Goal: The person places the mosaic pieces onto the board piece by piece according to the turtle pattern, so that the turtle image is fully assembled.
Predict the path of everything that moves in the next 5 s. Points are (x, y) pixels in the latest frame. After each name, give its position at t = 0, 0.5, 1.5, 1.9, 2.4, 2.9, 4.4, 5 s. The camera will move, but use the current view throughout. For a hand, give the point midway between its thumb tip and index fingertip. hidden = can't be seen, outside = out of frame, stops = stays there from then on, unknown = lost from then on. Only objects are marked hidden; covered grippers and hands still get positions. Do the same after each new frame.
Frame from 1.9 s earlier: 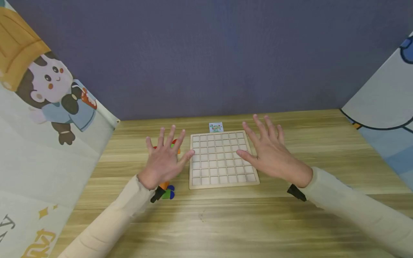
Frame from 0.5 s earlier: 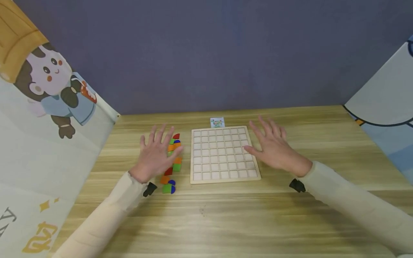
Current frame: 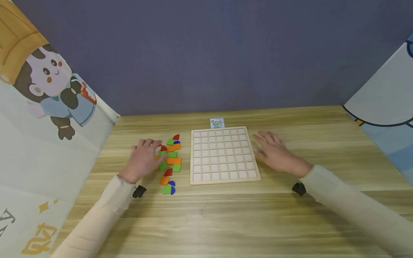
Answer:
white eye tile: hidden (154, 151) (153, 150) (153, 150) (157, 147) (174, 141) (198, 138) (197, 139)
left hand: (165, 149) (155, 153) (154, 152) (154, 153) (158, 149) (176, 144) (198, 140) (191, 137)
right hand: (256, 144) (254, 154) (253, 156) (253, 156) (253, 155) (253, 156) (254, 153) (254, 153)

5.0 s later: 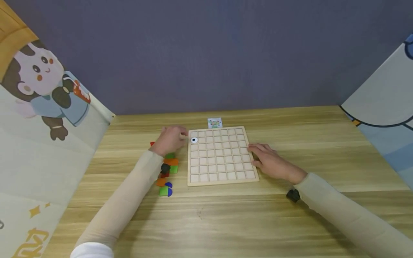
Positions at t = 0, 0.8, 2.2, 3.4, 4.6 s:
green square tile: (147, 167) (147, 167) hidden (150, 158) (182, 147)
left hand: (188, 139) (167, 143) (152, 166) (151, 161) (183, 151)

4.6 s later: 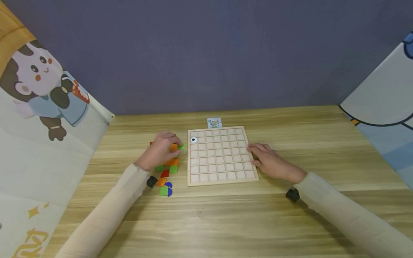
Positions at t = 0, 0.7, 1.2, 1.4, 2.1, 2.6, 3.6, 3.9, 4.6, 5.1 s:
green square tile: (182, 147) (195, 146) (194, 147) (195, 147) (194, 147) (195, 144) stops
left hand: (183, 151) (196, 150) (196, 151) (196, 150) (196, 151) (191, 144) (172, 144) (175, 140) (179, 137) (180, 136)

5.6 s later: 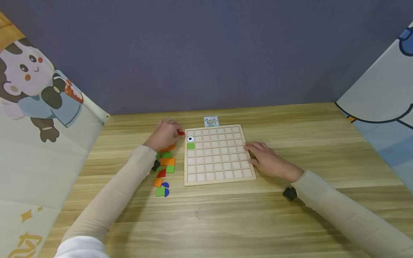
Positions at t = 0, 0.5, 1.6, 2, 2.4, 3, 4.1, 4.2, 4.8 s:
red quarter-circle tile: (181, 133) (195, 138) stops
left hand: (183, 136) (196, 141) (199, 142) (198, 142) (191, 140) (174, 148) (162, 161) stops

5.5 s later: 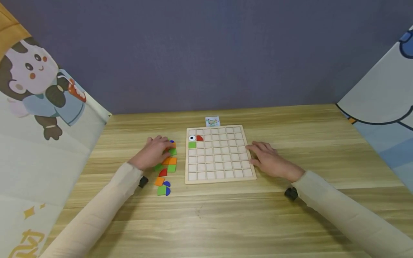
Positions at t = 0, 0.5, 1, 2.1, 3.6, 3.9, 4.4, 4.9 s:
green square tile: (173, 152) (173, 152) (173, 153) (195, 143) (201, 146) stops
left hand: (174, 153) (175, 156) (175, 156) (198, 146) (203, 148) (201, 147) (196, 147) (178, 151)

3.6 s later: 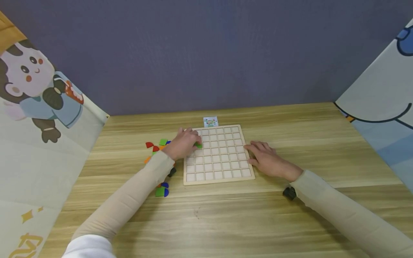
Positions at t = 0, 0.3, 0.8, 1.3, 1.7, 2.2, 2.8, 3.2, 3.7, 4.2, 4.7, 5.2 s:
green square tile: (170, 170) (170, 170) (170, 170) (170, 170) (170, 170) (170, 170) (171, 170) (173, 165) (182, 156) (191, 150) (199, 152) (200, 152)
left hand: (201, 148) (200, 147) (194, 147) (177, 151) (168, 163) (171, 175) (173, 174) (174, 169) (184, 161) (196, 155) (201, 155) (202, 156)

